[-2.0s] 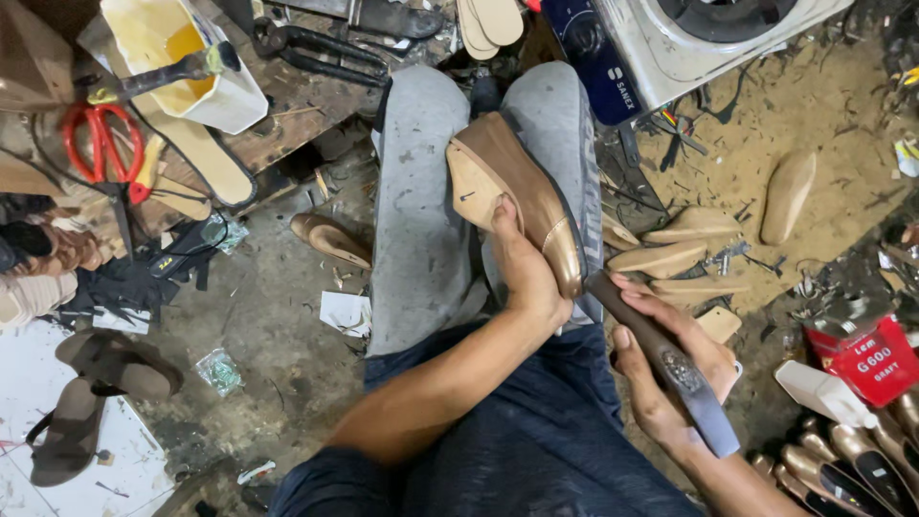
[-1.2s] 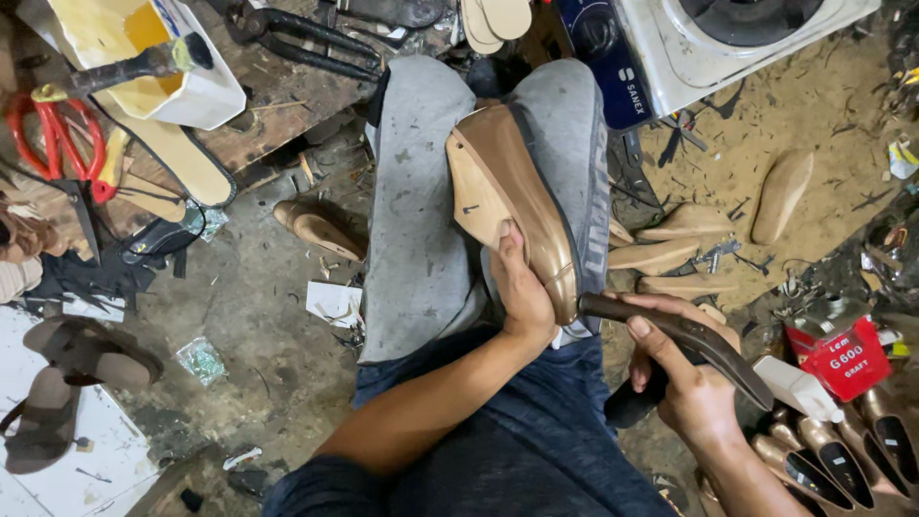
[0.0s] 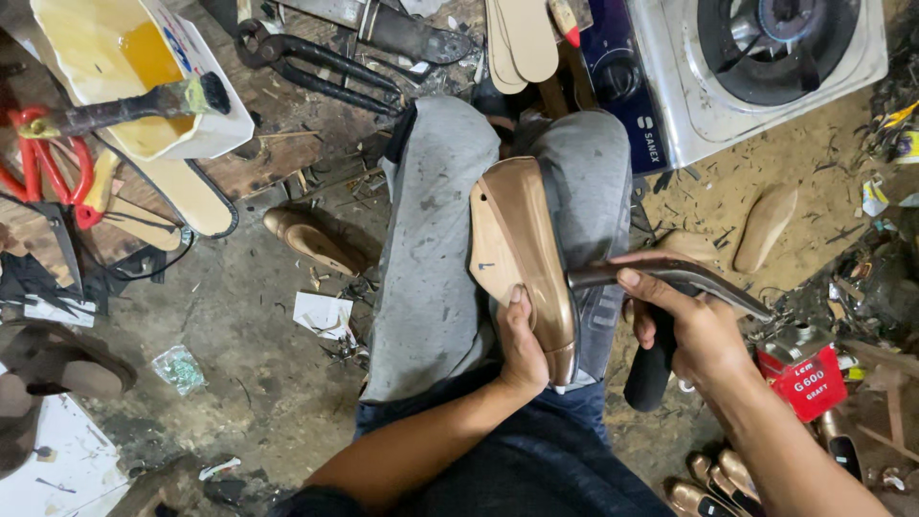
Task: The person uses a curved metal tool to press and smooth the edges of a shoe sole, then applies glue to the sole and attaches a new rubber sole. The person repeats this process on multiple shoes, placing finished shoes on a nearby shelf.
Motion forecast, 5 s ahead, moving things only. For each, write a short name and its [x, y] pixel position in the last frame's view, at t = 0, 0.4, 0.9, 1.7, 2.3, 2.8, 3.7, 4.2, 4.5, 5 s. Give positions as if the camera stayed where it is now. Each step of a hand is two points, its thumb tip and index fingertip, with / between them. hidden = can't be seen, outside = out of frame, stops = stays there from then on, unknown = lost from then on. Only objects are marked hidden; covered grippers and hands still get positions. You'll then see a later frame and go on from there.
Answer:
bronze shoe on wooden last: [526, 261] [525, 266] [502, 316] [509, 306] [508, 302] [502, 301] [633, 86] [646, 119] [629, 129] [488, 130]
curved metal cobbler's hammer with black handle: [663, 287] [644, 238] [609, 319] [632, 301] [627, 268] [619, 252] [590, 501] stops
left hand: [511, 295]/[536, 283] [516, 293]/[538, 283] [491, 305]/[487, 233] [524, 249]/[533, 229] [527, 260]/[532, 236] [514, 245]/[518, 209] [607, 74]/outside [607, 208]/[626, 35] [600, 225]/[624, 43] [443, 157]/[454, 82]
right hand: [626, 277]/[615, 264] [606, 223]/[599, 210] [599, 304]/[576, 290] [597, 300]/[592, 285] [606, 269]/[595, 256] [599, 241]/[584, 225] outside [832, 87]/[760, 47] [823, 92]/[744, 57] [731, 310]/[735, 266]

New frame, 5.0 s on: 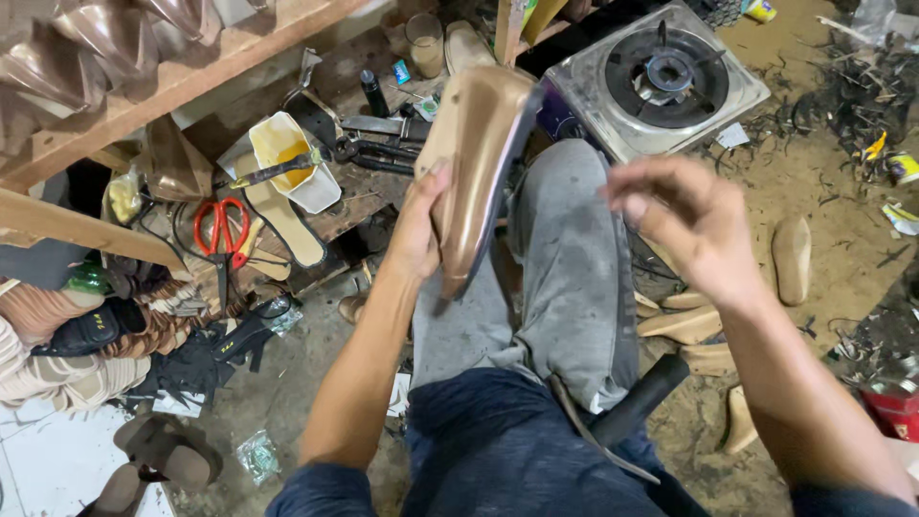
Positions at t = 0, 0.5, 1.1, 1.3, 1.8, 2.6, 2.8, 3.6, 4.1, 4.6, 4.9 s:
bronze shoe on wooden last: [474, 165] [513, 318] [509, 308] [510, 305] [511, 284] [510, 215] [514, 217] [505, 209] [509, 288] stops
curved metal cobbler's hammer with black handle: [610, 424] [626, 390] [592, 253] [591, 249] [608, 229] [595, 245] [604, 257] [637, 237] [628, 325] [624, 339] [623, 327]
left hand: [446, 176]/[452, 149] [503, 313]/[493, 252] [518, 256]/[525, 250] [517, 257]/[528, 250] [520, 253]/[532, 249] [509, 186]/[509, 190] [522, 205]/[512, 209] [519, 226]/[504, 223] [506, 301]/[514, 297] [523, 317]/[508, 302] [527, 322]/[510, 308]
right hand: [636, 208]/[628, 183] [627, 412]/[611, 383] [587, 252]/[572, 248] [583, 253]/[571, 249] [580, 251]/[569, 246] [608, 253]/[586, 232] [605, 268]/[587, 246] [605, 267]/[585, 253] [611, 326]/[584, 328] [588, 340]/[581, 334] [585, 326]/[582, 324]

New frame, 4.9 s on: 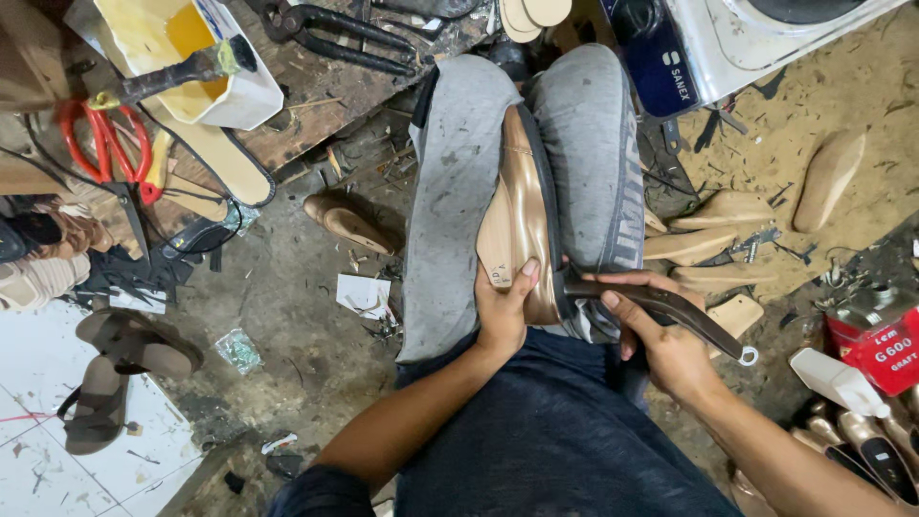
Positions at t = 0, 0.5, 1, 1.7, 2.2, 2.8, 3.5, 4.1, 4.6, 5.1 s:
bronze shoe on wooden last: [523, 218] [523, 225] [527, 226] [531, 234] [526, 234] [499, 194] [584, 198] [581, 171] [619, 185] [597, 165]
curved metal cobbler's hammer with black handle: [653, 309] [654, 243] [632, 241] [633, 150] [647, 101] [622, 336] [615, 377] stops
left hand: [531, 265]/[513, 239] [538, 270]/[514, 242] [539, 270]/[520, 245] [544, 278]/[521, 251] [539, 272]/[519, 245] [509, 255]/[479, 204] [609, 186]/[621, 96] [598, 102]/[598, 36] [588, 107]/outside [543, 58]/outside
right hand: [606, 297]/[600, 286] [588, 266]/[580, 253] [592, 238]/[592, 226] [579, 176]/[581, 162] [568, 151]/[562, 136] [597, 334]/[571, 307] [566, 271]/[619, 171] [568, 249]/[617, 170] [675, 236]/[582, 178] [601, 251]/[627, 173]

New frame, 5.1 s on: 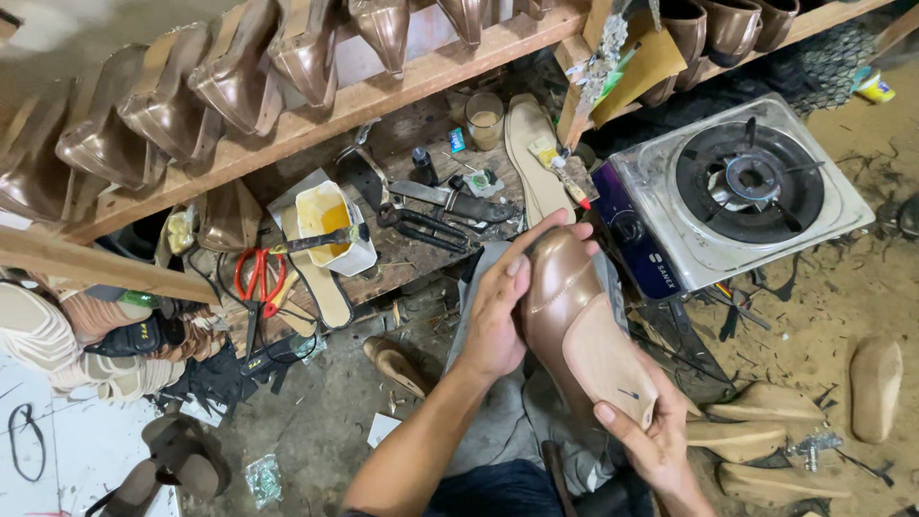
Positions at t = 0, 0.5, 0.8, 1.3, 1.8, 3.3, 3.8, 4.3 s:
bronze shoe on wooden last: [582, 330] [573, 343] [575, 339] [581, 335] [541, 289] [549, 293] [554, 301] [558, 303]
curved metal cobbler's hammer with black handle: [589, 500] [589, 500] [589, 500] [589, 500] [589, 500] [630, 499] [724, 382] [725, 367]
left hand: [524, 261]/[562, 212] [542, 264]/[556, 228] [513, 238]/[548, 214] [546, 270]/[552, 238] [555, 318]/[524, 225] [494, 270]/[477, 244] [500, 280]/[479, 250] [507, 283]/[483, 258]
right hand: [602, 408]/[622, 345] [597, 435]/[622, 360] [607, 431]/[615, 365] [634, 372]/[570, 358] [542, 329]/[549, 251] [640, 512]/[629, 481] [676, 365]/[680, 338] [661, 350]/[651, 320]

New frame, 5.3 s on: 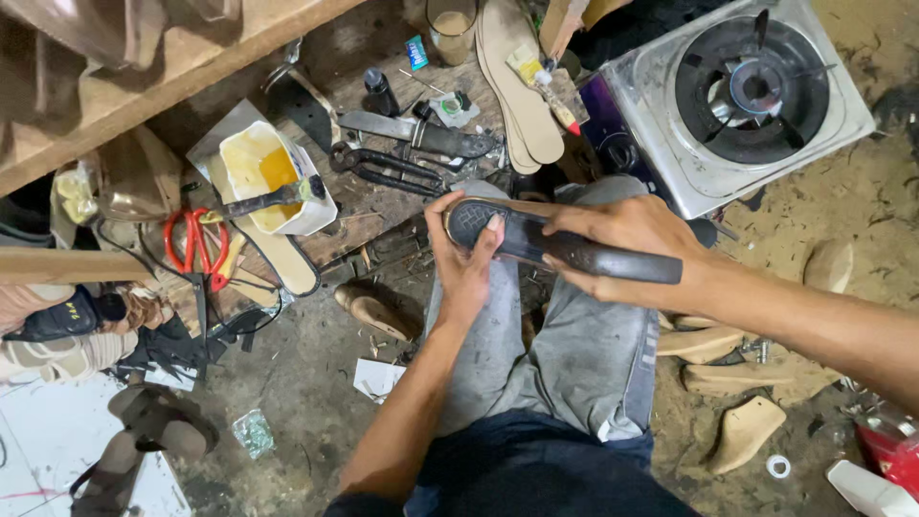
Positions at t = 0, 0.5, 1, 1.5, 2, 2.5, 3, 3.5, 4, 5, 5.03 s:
bronze shoe on wooden last: [514, 230] [543, 220] [542, 220] [547, 219] [552, 220] [556, 224] [552, 223] [557, 225] [554, 227] [533, 252] [530, 258]
curved metal cobbler's hammer with black handle: [600, 258] outside [704, 271] [792, 334] [669, 296] [814, 432] [657, 335] [687, 368] [691, 279] [607, 458] [607, 458]
left hand: [494, 224]/[461, 195] [488, 216]/[453, 194] [485, 215]/[454, 190] [488, 212]/[456, 187] [468, 207]/[463, 186] [446, 204]/[466, 186] [445, 207]/[468, 189] [447, 204]/[468, 188] [451, 203]/[473, 188] [411, 235]/[466, 238] [426, 251]/[479, 250]
right hand: [562, 262]/[563, 236] [772, 430]/[746, 364] [656, 278]/[650, 286] [718, 325]/[696, 314] [620, 300]/[612, 303] [694, 386]/[668, 333] [591, 331]/[589, 309] [624, 352]/[634, 327] [647, 297]/[646, 313] [665, 365]/[659, 359] [665, 358]/[656, 351]

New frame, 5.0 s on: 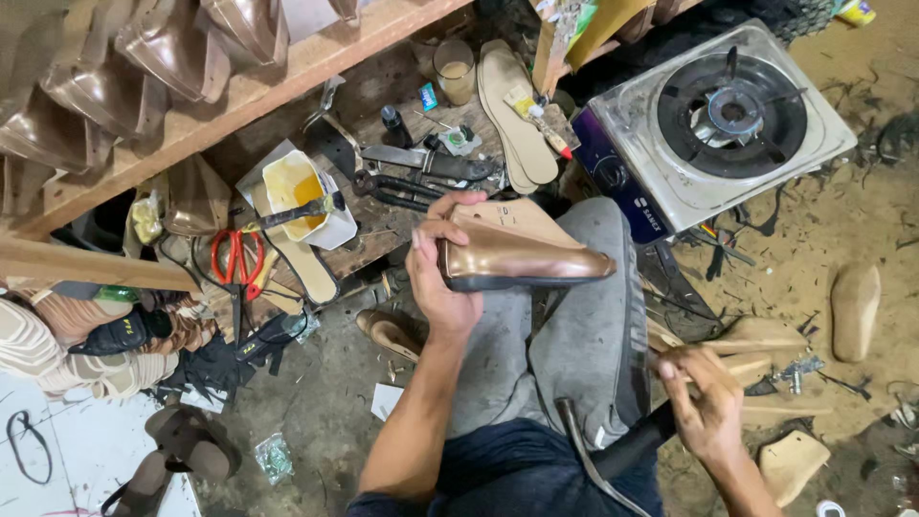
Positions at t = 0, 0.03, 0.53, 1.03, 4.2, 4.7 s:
bronze shoe on wooden last: [520, 248] [515, 250] [565, 311] [541, 323] hidden hidden
left hand: [414, 234]/[461, 237] [424, 243]/[471, 245] [487, 261]/[471, 231] [476, 232]/[484, 206] unknown
right hand: [668, 373]/[664, 370] [666, 364]/[659, 360] [593, 345]/[607, 312] [553, 384]/[570, 326] [548, 291]/[540, 276] [557, 299]/[550, 281]

